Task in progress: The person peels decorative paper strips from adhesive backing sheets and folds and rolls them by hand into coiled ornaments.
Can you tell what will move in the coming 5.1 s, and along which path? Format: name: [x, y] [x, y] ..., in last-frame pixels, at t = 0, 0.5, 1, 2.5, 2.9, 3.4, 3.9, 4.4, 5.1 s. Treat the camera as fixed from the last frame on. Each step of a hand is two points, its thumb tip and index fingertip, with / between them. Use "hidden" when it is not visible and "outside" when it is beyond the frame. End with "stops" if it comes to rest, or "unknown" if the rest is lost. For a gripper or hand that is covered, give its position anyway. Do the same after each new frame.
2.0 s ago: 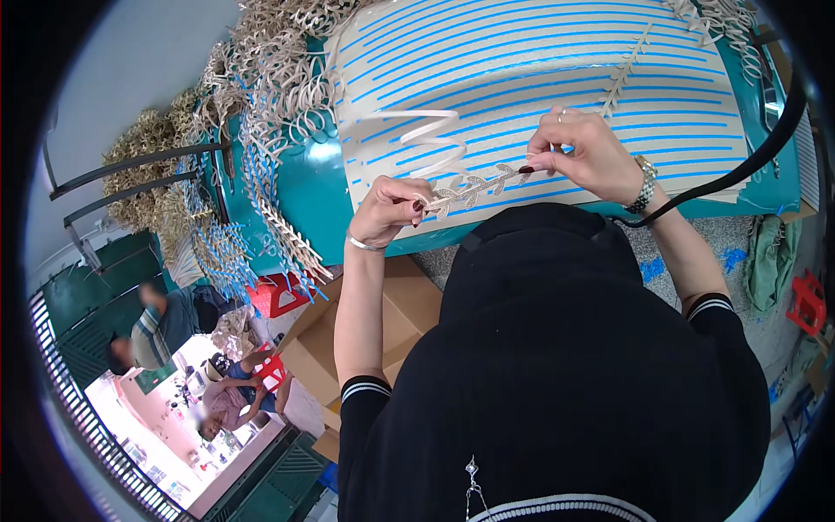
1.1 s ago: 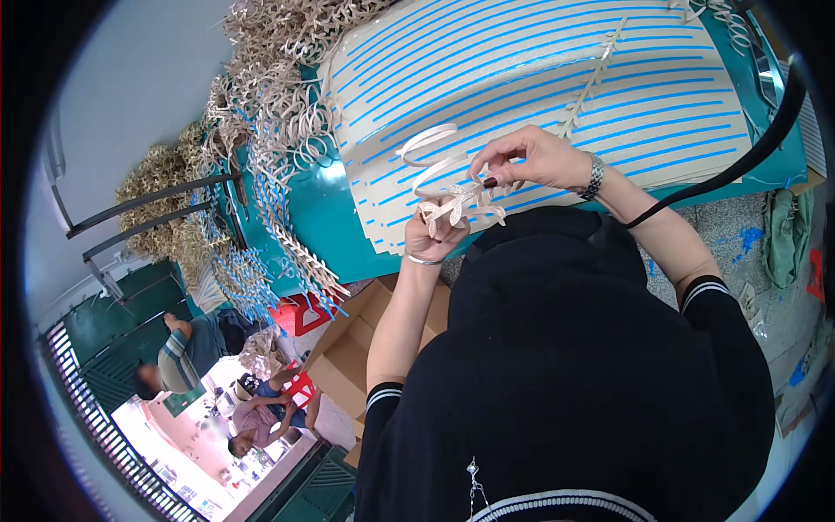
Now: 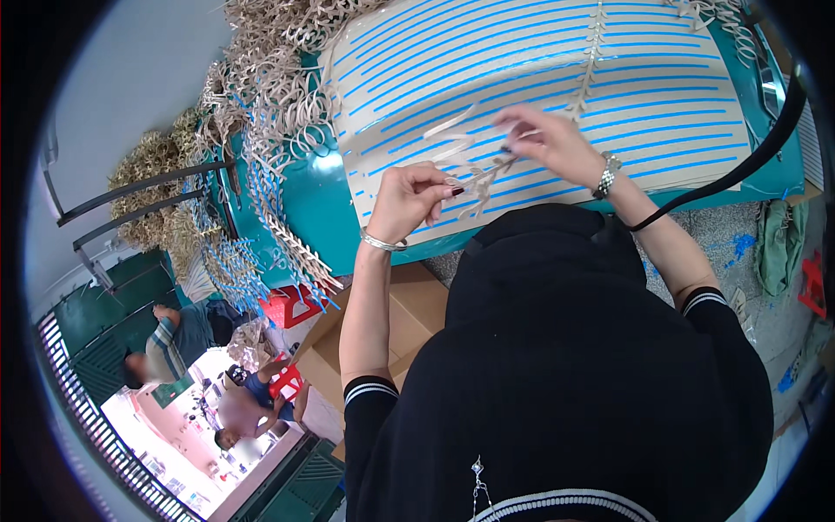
beige leaf-patterned decorative strip: [478, 180] [463, 184] [452, 183] [482, 167] [459, 172] [459, 183] [458, 187] [458, 189] [470, 200]
left hand: [450, 189]/[454, 185] [429, 195]/[435, 189] [412, 197]/[418, 190] [467, 168]/[472, 162] [438, 177]/[440, 174] [428, 189]/[433, 187] [418, 186]/[426, 184] [426, 193]/[432, 189] [433, 207]/[440, 194]
right hand: [514, 153]/[500, 135] [521, 161]/[511, 152] [510, 150]/[487, 142] [508, 158]/[495, 141] [527, 139]/[507, 103] [519, 140]/[513, 142] [517, 137]/[515, 137] [534, 143]/[538, 143] [511, 144]/[498, 133]

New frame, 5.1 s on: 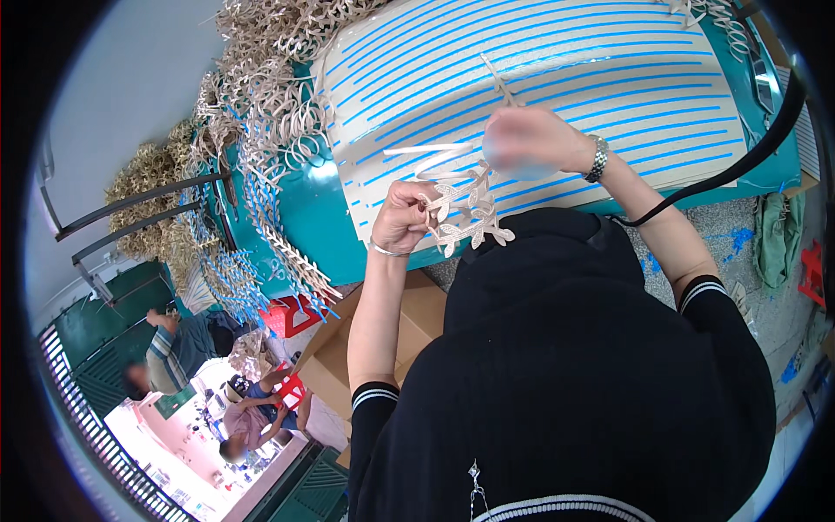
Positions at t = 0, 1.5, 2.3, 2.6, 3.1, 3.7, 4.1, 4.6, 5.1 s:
beige leaf-patterned decorative strip: [465, 209] [481, 192] [484, 187] [469, 203] [419, 213] [400, 222] [398, 230] [408, 236] [443, 261]
left hand: [428, 217]/[435, 204] [467, 192]/[476, 186] [471, 185]/[472, 177] [454, 199]/[453, 195] [379, 197]/[386, 205] [341, 198]/[351, 210] [342, 219]/[351, 222] [354, 228]/[360, 232] [383, 249]/[392, 249]
right hand: [504, 150]/[491, 140] [509, 179]/[502, 171] [501, 158]/[497, 145] [525, 114]/[509, 92] [498, 162]/[485, 136] [475, 185]/[460, 179] [483, 185]/[477, 183] [473, 150]/[465, 137] [464, 168]/[435, 168]

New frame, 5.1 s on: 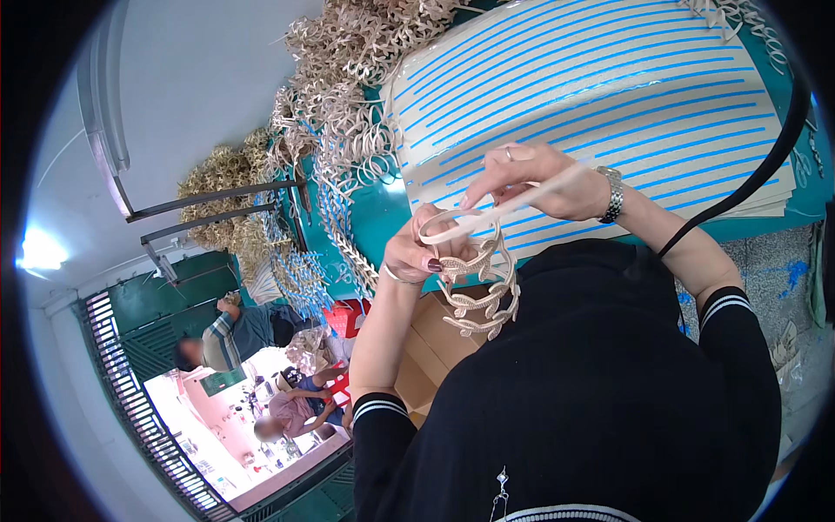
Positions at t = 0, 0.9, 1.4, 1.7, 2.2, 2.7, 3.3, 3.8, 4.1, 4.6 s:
beige leaf-patterned decorative strip: [479, 279] [523, 212] [534, 204] [534, 205] [483, 209] [456, 230] [464, 234] [472, 235] [481, 242] [481, 257]
left hand: [428, 265]/[438, 266] [497, 199]/[512, 182] [514, 189]/[521, 189] [516, 193]/[521, 192] [464, 192]/[462, 195] [426, 207]/[441, 204] [432, 218]/[446, 218] [441, 224]/[455, 221] [444, 236]/[459, 234] [429, 241]/[446, 250]
right hand: [503, 199]/[475, 199] [540, 175]/[533, 178] [551, 176]/[533, 149] [549, 169]/[531, 143] [552, 146]/[533, 112] [537, 189]/[533, 189] [539, 170]/[534, 166] [546, 166]/[537, 151] [528, 171]/[512, 144] [503, 191]/[478, 190]

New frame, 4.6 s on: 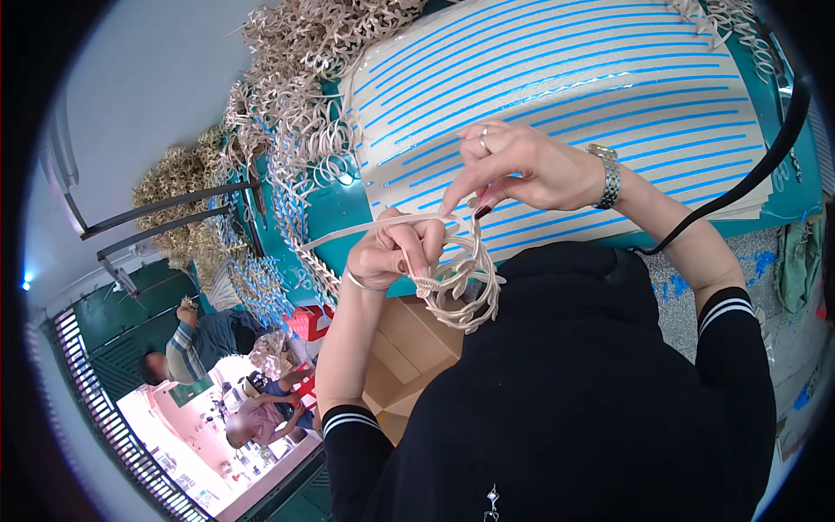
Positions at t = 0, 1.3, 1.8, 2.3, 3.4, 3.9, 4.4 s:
beige leaf-patterned decorative strip: [461, 281] [462, 205] [467, 215] [478, 219] [483, 227] [496, 241] [496, 241]
left hand: [403, 265]/[421, 273] [434, 207]/[436, 204] [439, 218]/[444, 211] [452, 225]/[459, 221] [454, 235]/[460, 230] [464, 252]/[469, 247] [465, 251]/[470, 247]
right hand: [484, 206]/[457, 206] [549, 116]/[526, 81] [521, 133]/[513, 131] [520, 130]/[507, 110] [520, 135]/[505, 124] [523, 156]/[497, 138] [535, 152]/[523, 149]

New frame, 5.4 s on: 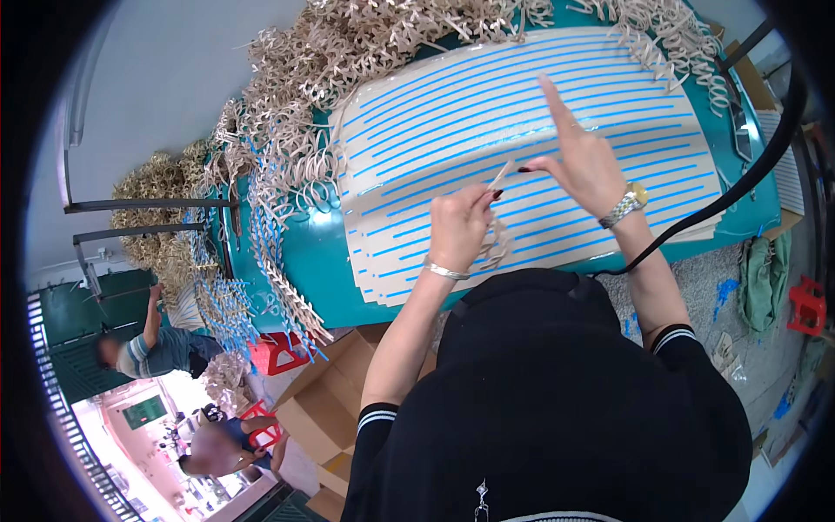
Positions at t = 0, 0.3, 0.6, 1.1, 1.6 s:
beige leaf-patterned decorative strip: [493, 235] [498, 227] [488, 228] [519, 237] [509, 212]
left hand: [489, 193]/[495, 194] [484, 188]/[490, 202] [482, 200]/[488, 206] [528, 212]/[534, 205] [403, 220]/[426, 199]
right hand: [538, 160]/[536, 104] [500, 186]/[487, 170] [488, 192]/[481, 191] [544, 189]/[536, 197] [555, 145]/[543, 149]

